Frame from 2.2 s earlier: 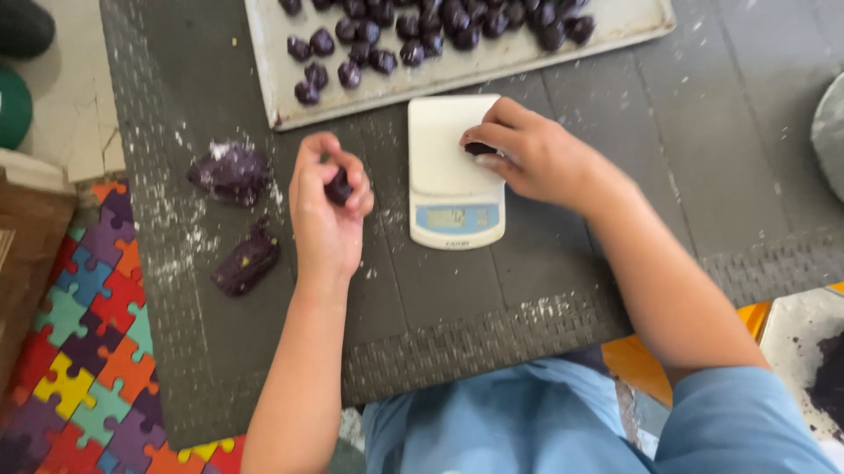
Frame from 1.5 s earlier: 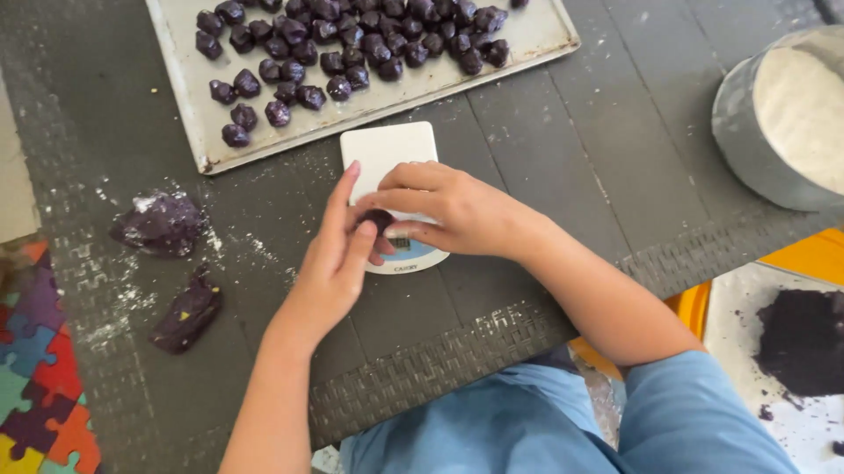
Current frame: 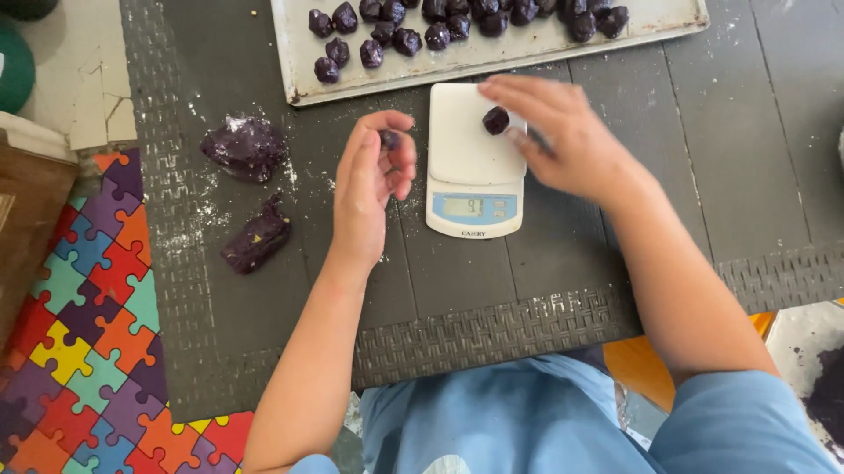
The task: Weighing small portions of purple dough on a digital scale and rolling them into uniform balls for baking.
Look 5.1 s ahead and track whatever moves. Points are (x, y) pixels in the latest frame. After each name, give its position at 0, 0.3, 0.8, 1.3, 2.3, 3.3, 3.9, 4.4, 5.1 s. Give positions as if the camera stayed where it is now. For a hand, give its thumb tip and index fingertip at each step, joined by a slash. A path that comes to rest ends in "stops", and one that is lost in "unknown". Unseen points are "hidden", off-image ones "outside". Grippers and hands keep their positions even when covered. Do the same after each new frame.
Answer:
log of purple dough: (257, 238) (257, 238) (257, 238) (257, 238) (257, 238) (482, 209) (534, 120) (451, 218) (392, 206)
small purple dough ball: (496, 121) (502, 126) (476, 172) (718, 90) (516, 131) hidden hidden hidden hidden
small lump of purple dough: (389, 140) (406, 156) (434, 182) (382, 149) hidden hidden hidden hidden hidden
left hand: (376, 136)/(408, 129) (432, 157)/(454, 148) (464, 167)/(456, 189) (391, 152)/(402, 155) (382, 149)/(381, 102) (515, 207)/(482, 119) (344, 123)/(371, 104) (388, 141)/(405, 129) (351, 127)/(376, 188)
right hand: (520, 133)/(487, 92) (491, 142)/(488, 111) (464, 182)/(460, 165) (810, 31)/(698, 91) (514, 134)/(516, 131) (477, 242)/(486, 202) (522, 143)/(518, 103) (459, 237)/(449, 230) (554, 71)/(527, 68)

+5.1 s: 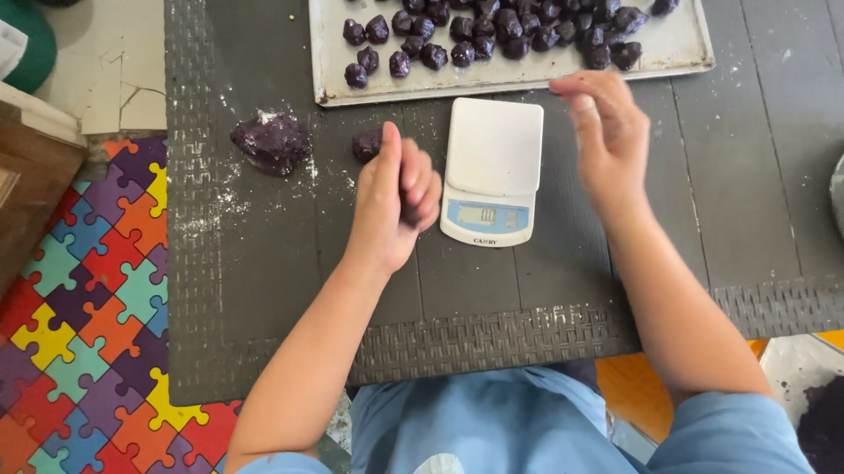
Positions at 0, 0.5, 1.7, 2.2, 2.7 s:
log of purple dough: (410, 208) hidden (372, 169) (372, 169) (392, 167)
left hand: (389, 127)/(405, 187) (394, 143)/(445, 116) (333, 134)/(364, 147) (333, 133)/(363, 147) (364, 143)/(390, 141)
right hand: (580, 93)/(554, 88) (582, 152)/(549, 174) unknown

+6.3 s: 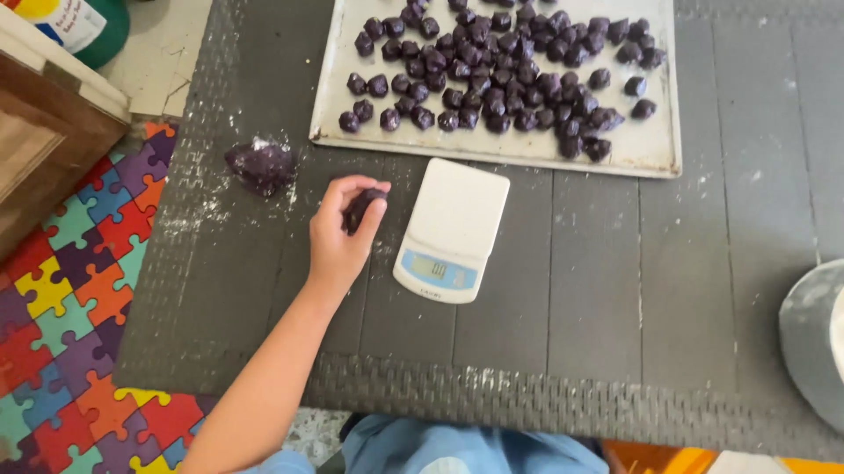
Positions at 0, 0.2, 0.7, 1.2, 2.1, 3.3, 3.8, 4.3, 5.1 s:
white digital scale: (452, 229) (452, 229) (483, 238) (532, 279) stops
log of purple dough: (363, 208) (369, 213) (426, 260) (487, 310) (387, 221) (450, 251) (463, 270) (490, 298) (464, 288)
small purple dough ball: hidden hidden hidden hidden (538, 280) (538, 280) (538, 280) (530, 296) (604, 281)
left hand: (381, 200)/(373, 186) (361, 196)/(377, 185) (455, 249)/(447, 241) (496, 315)/(515, 268) (362, 178)/(393, 199) (474, 241)/(486, 227) (490, 268)/(486, 278) (521, 301)/(513, 305) (504, 288)/(493, 302)
right hand: (556, 463)/(561, 456) (594, 450)/(597, 444) (573, 291)/(563, 250) (497, 321)/(501, 291) (558, 253)/(556, 233) (584, 259)/(576, 247) (549, 301)/(555, 254) (519, 310)/(524, 288) (580, 289)/(586, 275)

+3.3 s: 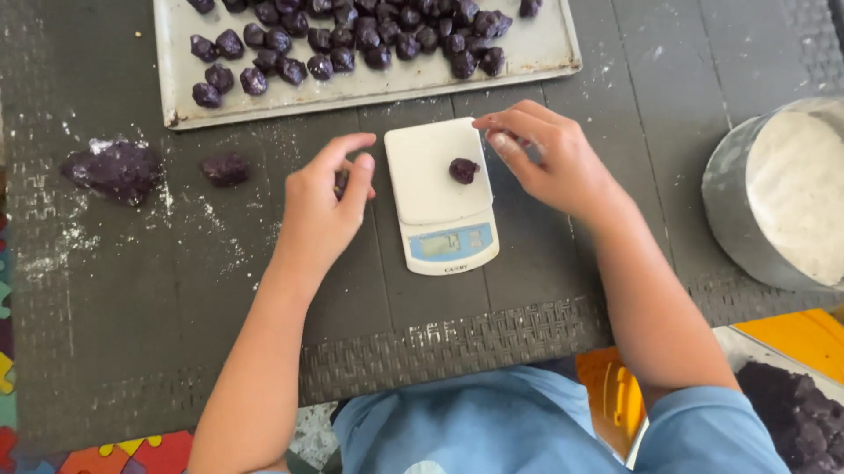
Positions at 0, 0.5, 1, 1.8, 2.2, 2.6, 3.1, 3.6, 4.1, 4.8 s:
metal baking tray of dough balls: (367, 37) (367, 37) (367, 37) (367, 37) (367, 37) (367, 37) (368, 1) outside (463, 23) (463, 23)
log of purple dough: (342, 182) (372, 201) (404, 217) (363, 214) (309, 177) hidden hidden hidden (325, 158) (405, 212)
small purple dough ball: (463, 170) (463, 170) (448, 198) (529, 155) (479, 163) (479, 163) (479, 163) (479, 163) (479, 163) (451, 192)
left hand: (363, 160)/(374, 139) (399, 187)/(403, 202) (437, 205)/(434, 216) (407, 196)/(405, 218) (313, 155)/(306, 105) (236, 117)/(284, 127) (128, 89)/(146, 112) (212, 65)/(224, 88) (361, 135)/(365, 147) (443, 197)/(437, 205)
right hand: (496, 135)/(483, 125) (477, 198)/(466, 145) (441, 217)/(436, 190) (500, 168)/(503, 151) (522, 99)/(523, 58) (556, 85)/(556, 34) (611, 50)/(615, 20) (652, 36)/(668, 14) (484, 184)/(478, 138) (439, 210)/(435, 189)

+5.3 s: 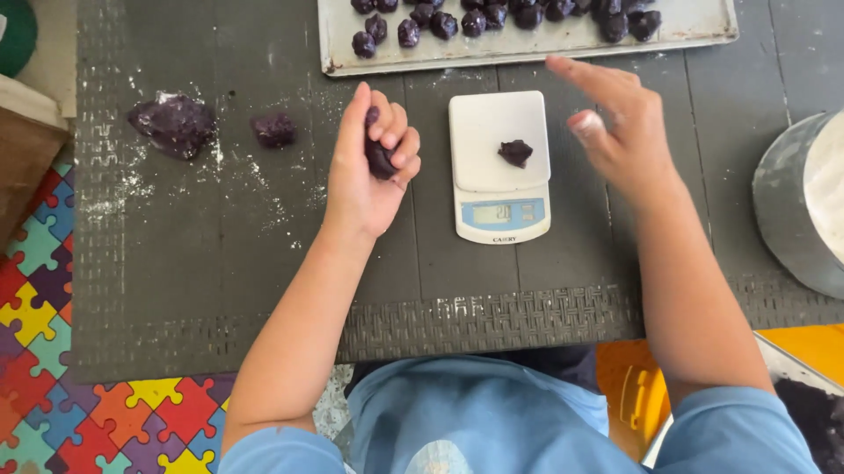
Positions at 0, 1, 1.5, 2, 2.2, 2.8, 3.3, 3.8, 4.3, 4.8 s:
log of purple dough: (378, 149) (410, 140) (443, 165) (481, 194) (387, 124) (422, 154) (448, 178) (370, 128) (362, 124) (439, 176)
small purple dough ball: (516, 153) (551, 119) hidden hidden hidden hidden hidden hidden hidden hidden
small purple dough ball: hidden hidden hidden hidden (590, 105) (508, 135) (495, 159) (500, 153) stops
left hand: (368, 88)/(373, 139) (378, 95)/(423, 107) (451, 133)/(465, 115) (488, 183)/(492, 109) (354, 91)/(395, 61) (356, 91)/(387, 163) (475, 162)/(476, 183) (368, 97)/(382, 134) (344, 81)/(372, 104) (473, 154)/(471, 168)
right hand: (577, 117)/(554, 68) (534, 119)/(532, 126) (511, 103)/(496, 51) (475, 210)/(475, 183) (580, 125)/(620, 65) (542, 137)/(525, 107) (484, 174)/(482, 141) (564, 135)/(543, 60) (527, 141)/(513, 120) (492, 168)/(486, 136)

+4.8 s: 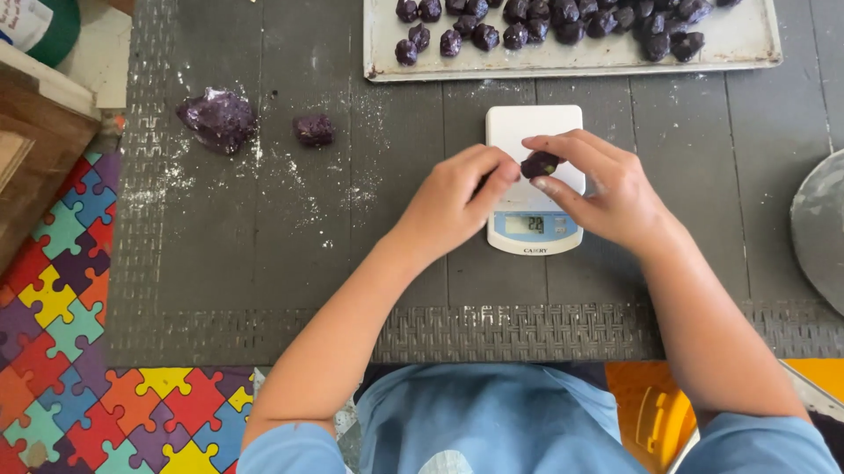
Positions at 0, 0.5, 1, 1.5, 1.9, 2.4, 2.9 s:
log of purple dough: (480, 186) (462, 164) (442, 138) (434, 143) (460, 155) (503, 186) (439, 124)
small purple dough ball: (539, 165) (581, 138) (554, 151) (588, 145) (560, 171) hidden hidden
left hand: (516, 166)/(512, 180) (469, 130)/(479, 157) (436, 112)/(430, 171) (436, 114)/(447, 100) (438, 115)/(482, 129) (513, 186)/(526, 140) (428, 102)/(454, 90)
right hand: (532, 181)/(529, 149) (576, 152)/(575, 116) (588, 132)/(584, 114) (577, 144)/(563, 132) (530, 181)/(535, 164) (519, 187)/(515, 176) (567, 175)/(521, 119)

